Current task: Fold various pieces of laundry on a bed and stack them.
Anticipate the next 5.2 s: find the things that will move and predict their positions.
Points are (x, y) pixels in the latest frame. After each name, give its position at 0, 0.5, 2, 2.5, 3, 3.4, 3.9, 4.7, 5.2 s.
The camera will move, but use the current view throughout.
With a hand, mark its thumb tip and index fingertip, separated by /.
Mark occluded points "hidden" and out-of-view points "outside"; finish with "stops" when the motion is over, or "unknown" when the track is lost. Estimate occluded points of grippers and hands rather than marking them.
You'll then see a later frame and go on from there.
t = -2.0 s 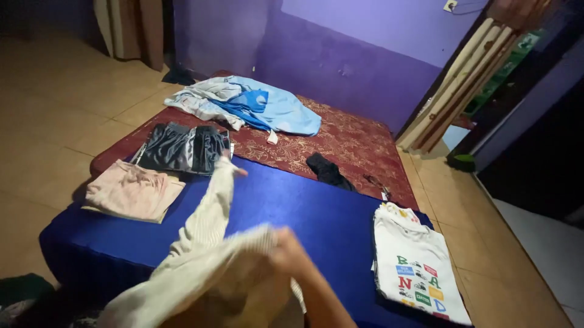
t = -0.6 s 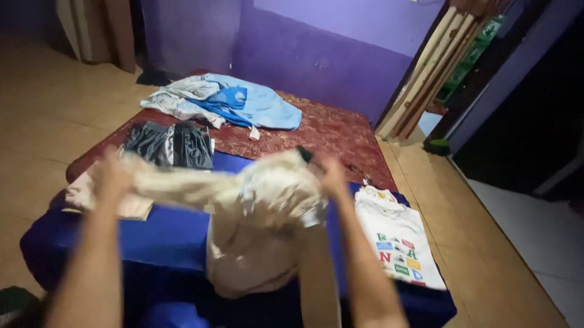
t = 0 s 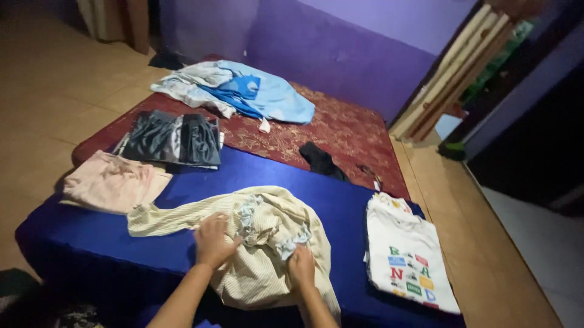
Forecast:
cream striped long-sleeved dress with blue ruffles: (265, 244) (307, 203) (272, 241) (271, 242) (268, 244) (269, 237) (268, 242) stops
left hand: (241, 242)/(229, 219) (263, 125)/(260, 125) (257, 273)/(256, 268) (259, 265)/(255, 261) (260, 259)/(259, 256) (257, 254)/(257, 253) (257, 259)/(256, 257) stops
right hand: (293, 257)/(295, 249) (377, 166)/(373, 163) (277, 264)/(277, 262) (272, 260)/(275, 261) (271, 255)/(274, 255) (272, 259)/(269, 254) (264, 265)/(262, 260) (261, 265)/(261, 262) (265, 268)/(264, 266)

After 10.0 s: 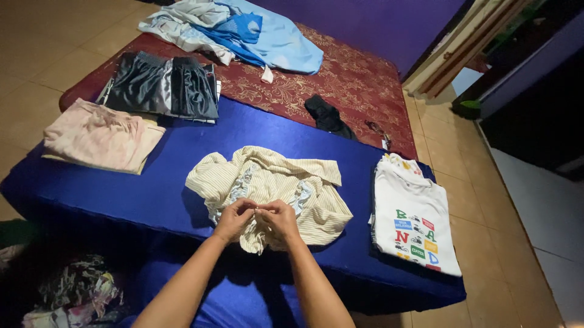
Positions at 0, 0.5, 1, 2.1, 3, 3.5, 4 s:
cream striped long-sleeved dress with blue ruffles: (269, 191) (271, 191) (271, 191) (269, 191) (270, 198) (281, 183) (387, 151)
left hand: (254, 211)/(256, 206) (256, 213)/(259, 211) (256, 212)/(258, 211) (254, 210)/(253, 209) (237, 208)/(239, 200) (221, 129)/(218, 127) (300, 165)/(295, 144)
right hand: (258, 212)/(260, 207) (260, 211)/(263, 210) (259, 211)/(261, 211) (257, 210)/(259, 208) (297, 212)/(298, 214) (360, 154)/(363, 149) (448, 49)/(447, 35)

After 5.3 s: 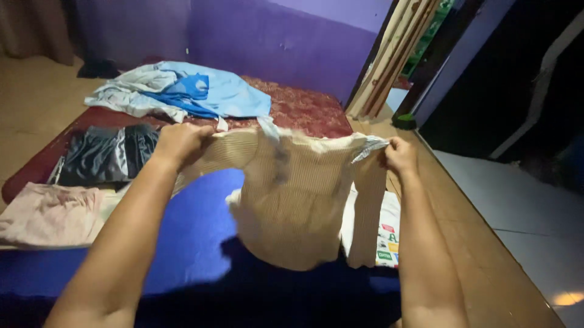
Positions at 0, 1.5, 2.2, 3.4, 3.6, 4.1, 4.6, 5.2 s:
cream striped long-sleeved dress with blue ruffles: (294, 191) (239, 239) (238, 240) (234, 224) (234, 216) (237, 214) (232, 228) (236, 223)
left hand: (211, 136)/(214, 132) (188, 261)/(178, 245) (184, 264)/(175, 246) (172, 175)/(167, 177) (162, 163)/(159, 166) (217, 232)/(212, 212) (144, 252)/(131, 244) (177, 223)/(173, 222)
right hand: (387, 142)/(382, 142) (302, 268)/(310, 269) (347, 244)/(344, 250) (280, 169)/(281, 170) (302, 150)/(303, 153) (220, 232)/(224, 213) (310, 240)/(318, 242) (296, 252)/(307, 245)

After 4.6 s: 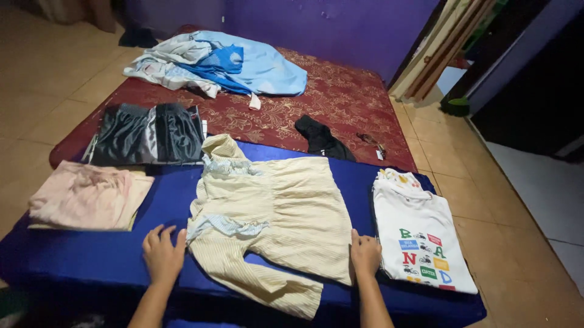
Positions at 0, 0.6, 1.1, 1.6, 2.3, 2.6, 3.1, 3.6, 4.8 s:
cream striped long-sleeved dress with blue ruffles: (270, 214) (276, 209) (278, 211) stops
left hand: (187, 232)/(174, 223) (217, 204)/(213, 202) (221, 197)/(214, 193) (217, 202)/(214, 204) (215, 198)/(211, 196) (216, 200)/(215, 197) (226, 207)/(224, 209) (215, 183)/(211, 182) (210, 191)/(206, 184)
right hand: (350, 233)/(357, 236) (335, 246)/(347, 239) (305, 225)/(312, 217) (304, 227)/(309, 221) (290, 220)/(294, 213) (218, 202)/(228, 203) (231, 197)/(231, 199) (234, 198)/(235, 201) (225, 216)/(226, 207)

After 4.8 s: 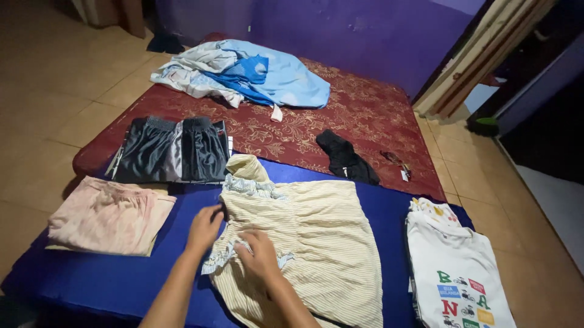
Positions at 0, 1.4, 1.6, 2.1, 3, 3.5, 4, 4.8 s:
cream striped long-sleeved dress with blue ruffles: (297, 237) (292, 234) (292, 234) (292, 234) (292, 234) (292, 234) (295, 227) (283, 230)
left hand: (223, 216)/(220, 206) (272, 289)/(272, 271) (283, 302)/(273, 254) (276, 224)/(266, 206) (260, 267)/(259, 238) (229, 318)/(238, 286) (226, 296)/(245, 276) (219, 251)/(214, 254)
right hand: (238, 247)/(241, 236) (315, 278)/(321, 266) (302, 282)/(308, 262) (317, 237)/(325, 220) (329, 269)/(336, 248) (339, 320)/(359, 288) (388, 321)/(375, 294) (376, 257)/(375, 266)

